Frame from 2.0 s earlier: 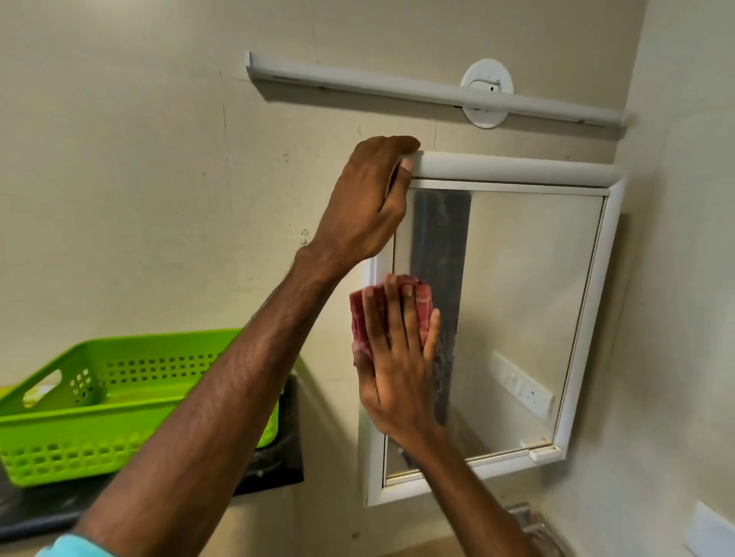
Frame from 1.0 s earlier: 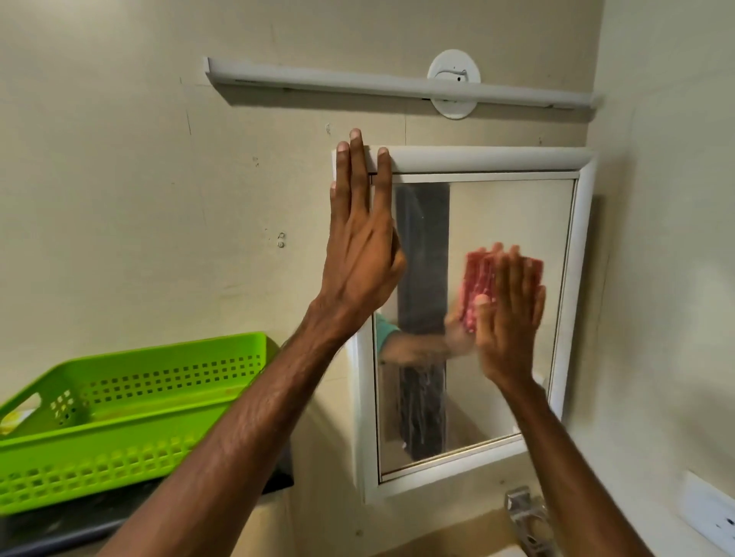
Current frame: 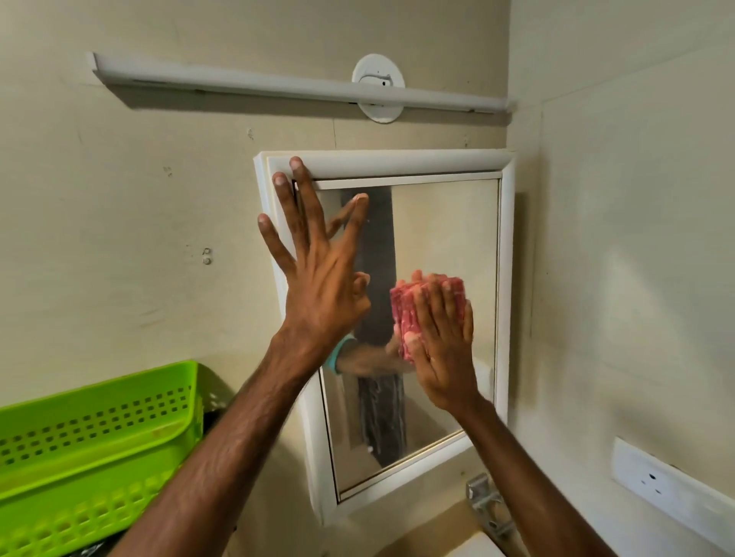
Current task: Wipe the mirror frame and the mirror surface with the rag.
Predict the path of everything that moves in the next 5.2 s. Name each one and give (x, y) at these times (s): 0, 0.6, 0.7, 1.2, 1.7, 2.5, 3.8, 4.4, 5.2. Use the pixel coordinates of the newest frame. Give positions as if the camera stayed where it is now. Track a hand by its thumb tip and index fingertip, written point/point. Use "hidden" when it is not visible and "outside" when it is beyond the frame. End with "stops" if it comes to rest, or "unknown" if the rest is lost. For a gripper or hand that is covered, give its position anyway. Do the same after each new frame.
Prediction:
red checked rag: (431, 312) (492, 320) (490, 336) (489, 330) (356, 369) (324, 374) (389, 413) (404, 404) (483, 385)
left hand: (357, 279)/(369, 194) (366, 277)/(370, 208) (363, 281)/(371, 210) (361, 285)/(373, 213) (356, 267)/(353, 199) (324, 265)/(276, 211) (346, 384)/(305, 327) (372, 380)/(334, 324) (361, 375)/(322, 330)
right hand: (414, 330)/(427, 286) (479, 323)/(502, 290) (476, 340)/(501, 307) (475, 331)/(499, 299) (330, 398)/(345, 348) (294, 403)/(308, 354) (361, 445)/(371, 397) (373, 442)/(386, 396) (469, 393)/(493, 363)

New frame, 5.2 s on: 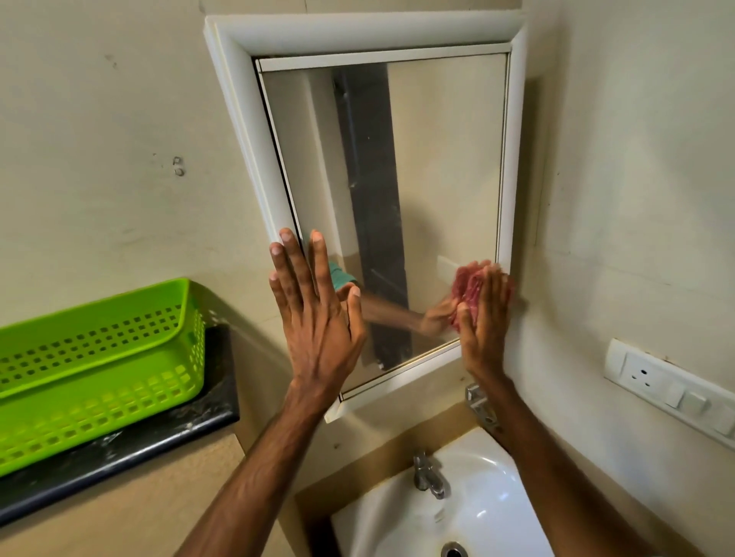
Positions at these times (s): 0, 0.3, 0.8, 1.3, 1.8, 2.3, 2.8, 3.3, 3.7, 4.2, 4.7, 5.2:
red checked rag: (482, 294) (497, 296) (501, 307) (487, 334) (455, 342) (443, 345) (434, 351) (347, 402) (351, 379) (417, 349) (374, 369) (376, 364)
left hand: (354, 283)/(309, 238) (359, 283)/(311, 238) (357, 284)/(313, 239) (365, 288)/(327, 243) (365, 286)/(332, 241) (343, 297)/(323, 246) (322, 306)/(308, 253) (289, 345)/(298, 257) (283, 352)/(268, 274) (317, 356)/(281, 287) (324, 358)/(279, 287) (308, 341)/(276, 283)
right hand: (467, 303)/(494, 272) (488, 304)/(510, 279) (479, 328)/(504, 291) (462, 359)/(484, 320) (425, 376)/(459, 332) (412, 375)/(447, 329) (413, 383)/(434, 336) (329, 458)/(332, 395) (331, 415)/(317, 376) (401, 369)/(419, 335) (347, 407)/(345, 367) (355, 401)/(348, 360)

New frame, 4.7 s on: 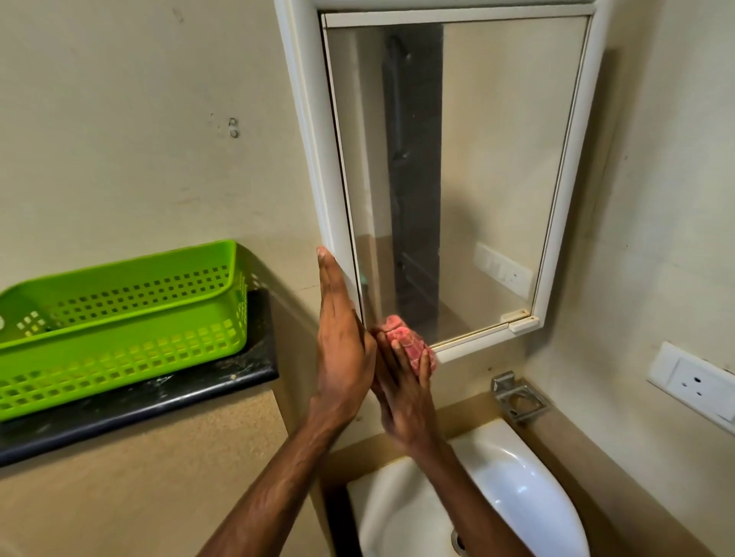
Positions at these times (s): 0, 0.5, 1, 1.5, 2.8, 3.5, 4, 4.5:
red checked rag: (405, 347) (408, 342) (389, 71) (422, 261) hidden (536, 269) (565, 13) (569, 223)
left hand: (360, 329)/(324, 254) (347, 311)/(321, 250) (326, 230)/(304, 168) (340, 236)/(312, 159) unknown
right hand: (376, 382)/(378, 342) (384, 377)/(381, 336) (355, 108)/(359, 28) (386, 268)/(429, 237) unknown

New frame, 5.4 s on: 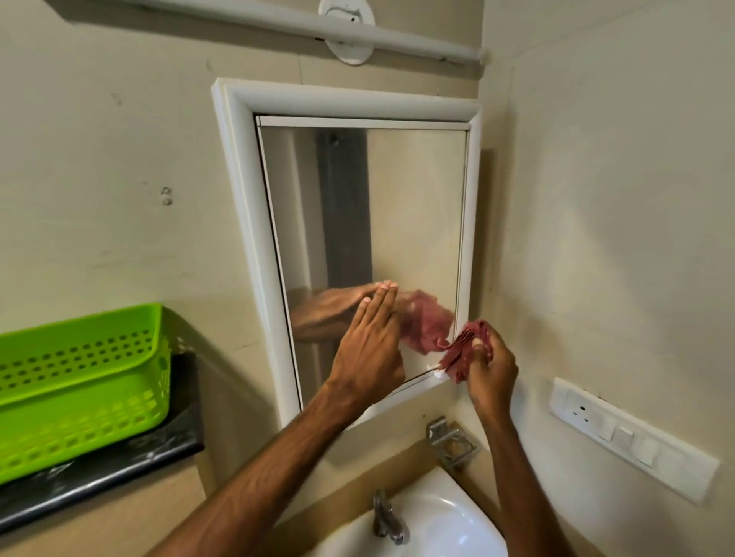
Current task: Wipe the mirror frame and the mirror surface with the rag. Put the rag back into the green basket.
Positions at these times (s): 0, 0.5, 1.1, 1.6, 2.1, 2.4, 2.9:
red checked rag: (467, 349) (418, 387) (285, 415) (67, 305) (42, 303) (45, 341) (51, 424)
left hand: (393, 354)/(404, 296) (381, 367)/(383, 360) (262, 441)/(241, 387) (22, 405)/(23, 351) outside outside outside
right hand: (481, 347)/(483, 326) (440, 374)/(429, 354) (304, 362)/(278, 370) (80, 158)/(123, 229) outside/(23, 249) outside/(5, 324) (55, 537)/(49, 477)

